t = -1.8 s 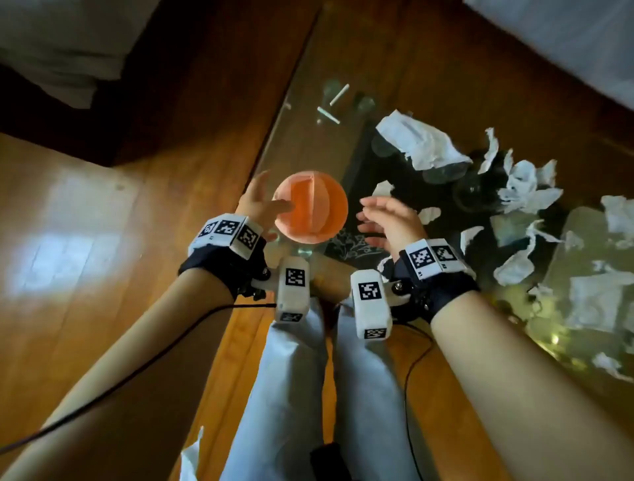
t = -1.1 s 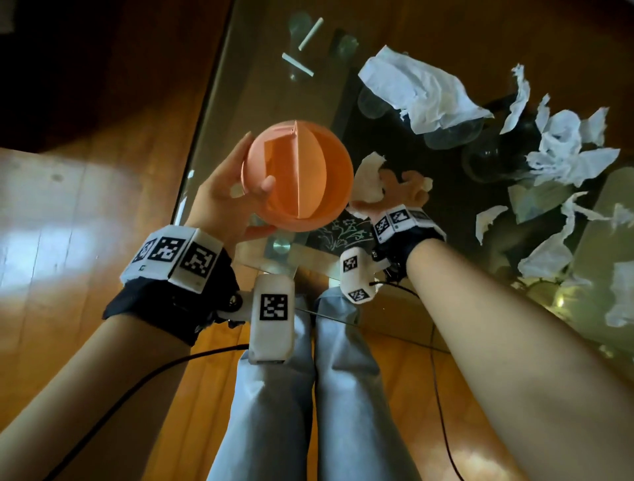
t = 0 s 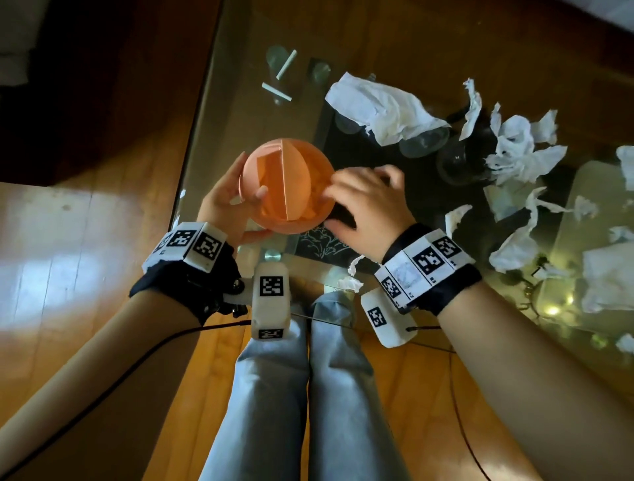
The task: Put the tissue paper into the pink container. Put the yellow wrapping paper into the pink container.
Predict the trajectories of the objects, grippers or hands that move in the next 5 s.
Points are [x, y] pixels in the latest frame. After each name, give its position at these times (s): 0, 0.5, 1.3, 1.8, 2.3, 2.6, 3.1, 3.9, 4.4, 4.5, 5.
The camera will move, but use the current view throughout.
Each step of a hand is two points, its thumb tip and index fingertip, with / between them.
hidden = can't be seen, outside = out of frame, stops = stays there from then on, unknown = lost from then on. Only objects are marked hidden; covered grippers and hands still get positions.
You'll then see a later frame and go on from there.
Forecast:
pink swing-lid container: [287, 185] [337, 205] [409, 225] [407, 222] [391, 198] [403, 196] [439, 193] [317, 149] [298, 140] stops
twisted white tissue scrap: [355, 265] [355, 265] [461, 289] [459, 276] [436, 236] [504, 238] [505, 249] hidden hidden hidden hidden
long torn tissue piece: [517, 246] [517, 246] [517, 246] [517, 246] [517, 246] [536, 208] [531, 225] [366, 117] [348, 112] [341, 104] hidden
yellow wrapping paper: hidden [473, 288] [473, 288] [473, 288] [453, 222] [535, 228] [542, 233] [362, 94] hidden hidden hidden
left hand: [269, 188]/[254, 156] [317, 207]/[302, 172] [398, 228]/[366, 189] [379, 218]/[362, 194] [363, 205]/[341, 173] [377, 202]/[358, 171] [411, 193]/[391, 166] [285, 153]/[285, 116] [273, 154]/[269, 110] [272, 155]/[267, 111] [275, 143]/[265, 110]
right hand: [327, 221]/[324, 201] [362, 278]/[377, 233] [459, 300]/[471, 262] [460, 272]/[460, 270] [445, 234]/[443, 225] [506, 231]/[528, 219] [508, 237]/[509, 236] [347, 153]/[346, 152] [328, 130]/[323, 133] [334, 118]/[324, 126] [343, 127]/[335, 103]

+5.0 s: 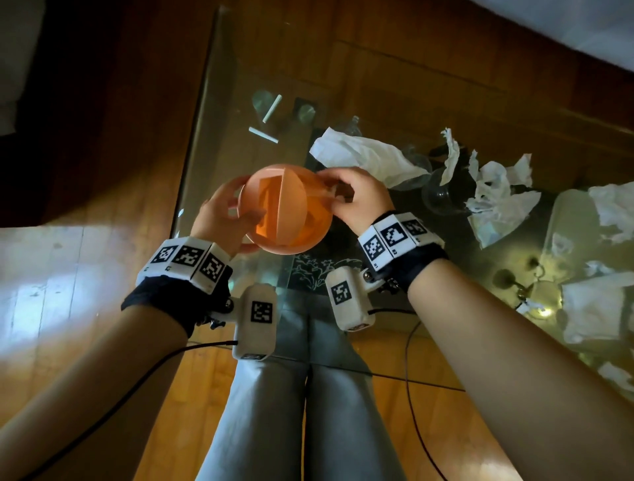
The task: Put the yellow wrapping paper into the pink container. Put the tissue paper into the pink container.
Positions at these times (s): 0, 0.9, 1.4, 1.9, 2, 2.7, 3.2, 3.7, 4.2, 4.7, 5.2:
pink swing-lid container: [286, 209] [281, 185] [294, 179] [294, 181] [295, 182] [303, 181] [343, 184] [390, 193] [410, 171] [420, 166] [440, 170]
large white tissue: [365, 158] [365, 158] [344, 165] [330, 157] [318, 148] [326, 141] hidden hidden hidden hidden hidden
narrow white tissue strip: [451, 157] [451, 157] [451, 157] [451, 157] [451, 157] [451, 157] [451, 157] [451, 157] [451, 153] [469, 155] [478, 166]
left hand: [262, 212]/[251, 178] [259, 197]/[239, 170] [276, 187]/[256, 162] [279, 190]/[258, 160] [275, 194]/[258, 160] [286, 191]/[270, 160] [325, 189]/[312, 155] [373, 196]/[356, 163] [393, 177]/[377, 148] [401, 171]/[391, 139] [420, 178]/[412, 146]
right hand: [327, 195]/[318, 171] [341, 176]/[337, 158] [348, 185]/[344, 175] [314, 196]/[308, 202] [319, 194]/[323, 208] [316, 226]/[317, 205] [385, 189]/[369, 157] [381, 241]/[367, 203] [439, 187]/[440, 170] [472, 198]/[479, 166] [483, 222]/[477, 167]

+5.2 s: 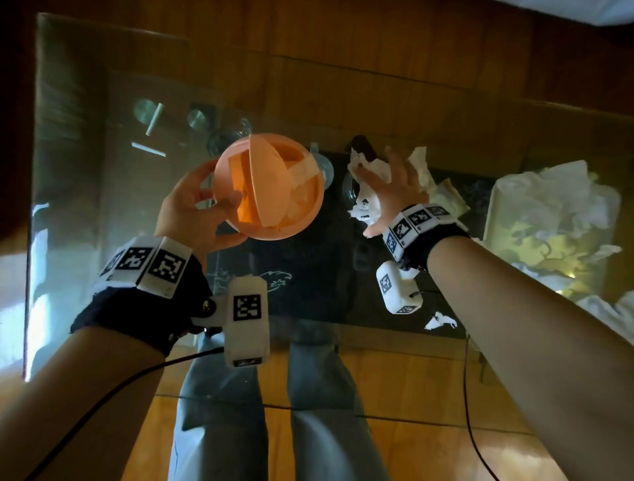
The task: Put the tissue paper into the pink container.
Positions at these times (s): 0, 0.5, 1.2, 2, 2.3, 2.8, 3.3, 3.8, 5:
pink swing-lid container: [268, 186] [287, 204] [310, 251] [313, 251] [317, 256] [418, 280] [458, 274] [458, 274] [480, 227]
shredded white tissue clump: [388, 190] [382, 229] [348, 259] hidden hidden hidden hidden hidden hidden
flat folded white tissue: [547, 281] [547, 281] [547, 281] [547, 281] [547, 281] [547, 281] [508, 312] [489, 314] [511, 238]
large crumpled white tissue: [553, 198] [553, 198] [553, 198] [553, 198] [553, 198] [553, 198] [553, 198] [553, 198] [531, 196]
left hand: [237, 199]/[227, 162] [258, 214]/[246, 176] [290, 262]/[279, 215] [289, 261]/[281, 215] [296, 268]/[286, 218] [400, 289]/[383, 245] [438, 287]/[426, 244] [437, 286]/[423, 242] [462, 240]/[450, 201]
right hand: [367, 233]/[355, 169] [390, 226]/[384, 220] [333, 275]/[338, 262] [316, 318]/[311, 263] [367, 310]/[358, 291] [437, 333]/[434, 318] [519, 332]/[523, 292] [513, 314]/[506, 297] [527, 242]/[530, 186]

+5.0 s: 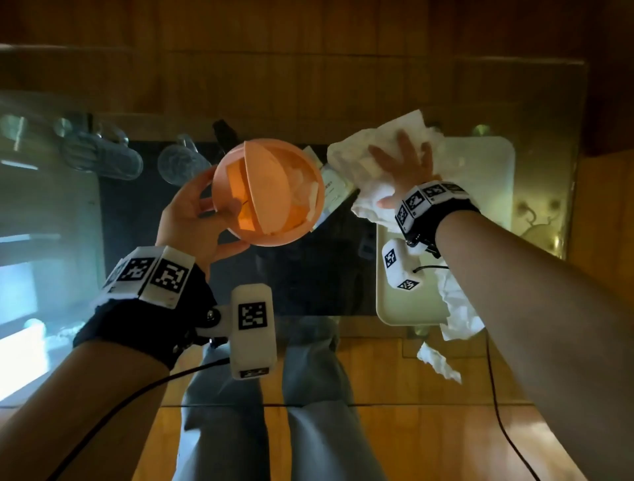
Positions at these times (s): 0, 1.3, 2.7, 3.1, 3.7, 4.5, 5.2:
pink swing-lid container: [268, 192] [262, 193] [268, 195] [309, 216] [427, 265] [348, 256] [345, 199]
large crumpled white tissue: [386, 156] [302, 181] hidden hidden hidden hidden hidden
crumpled white tissue: [460, 306] [460, 306] [460, 306] [460, 306] [469, 297] [420, 355] [443, 230]
small twisted tissue piece: [438, 362] [438, 362] [438, 362] [438, 362] [438, 362] [425, 367] hidden
left hand: [241, 208]/[227, 169] [249, 210]/[229, 167] [246, 209]/[232, 167] [283, 233]/[269, 187] [405, 283]/[388, 230] [333, 281]/[305, 239] [324, 220]/[307, 181]
right hand: [379, 204]/[370, 145] [282, 200]/[300, 190] [292, 233]/[286, 191] [433, 297]/[441, 262] [478, 304]/[474, 286] [433, 355]/[428, 335] [456, 231]/[449, 215]

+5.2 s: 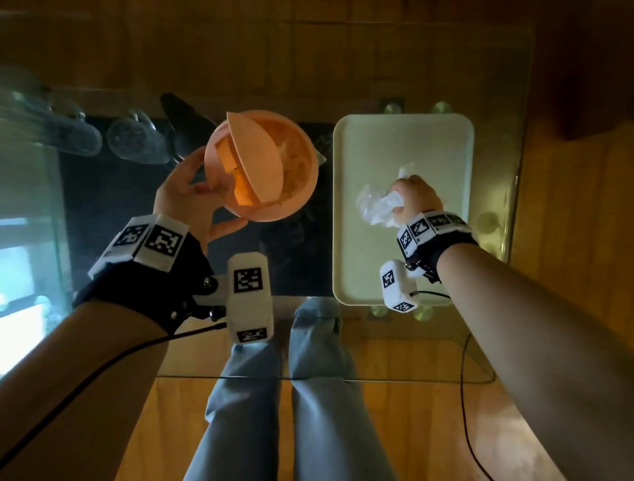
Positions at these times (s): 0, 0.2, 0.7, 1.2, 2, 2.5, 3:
pink swing-lid container: [262, 166] [262, 166] [261, 167] [259, 167] [259, 168] [251, 169] [176, 210]
crumpled white tissue: [380, 204] [356, 163] [297, 152] hidden hidden hidden hidden
left hand: [236, 186]/[222, 146] [237, 189]/[218, 144] [241, 187]/[218, 149] [242, 190]/[218, 150] [242, 184]/[218, 150] [226, 185]/[209, 145] [149, 213]/[149, 174]
right hand: [396, 206]/[392, 190] [369, 163]/[365, 149] [288, 169]/[282, 161] [285, 194]/[267, 146] [301, 213]/[284, 181] [271, 219]/[251, 157] [154, 259]/[151, 194]

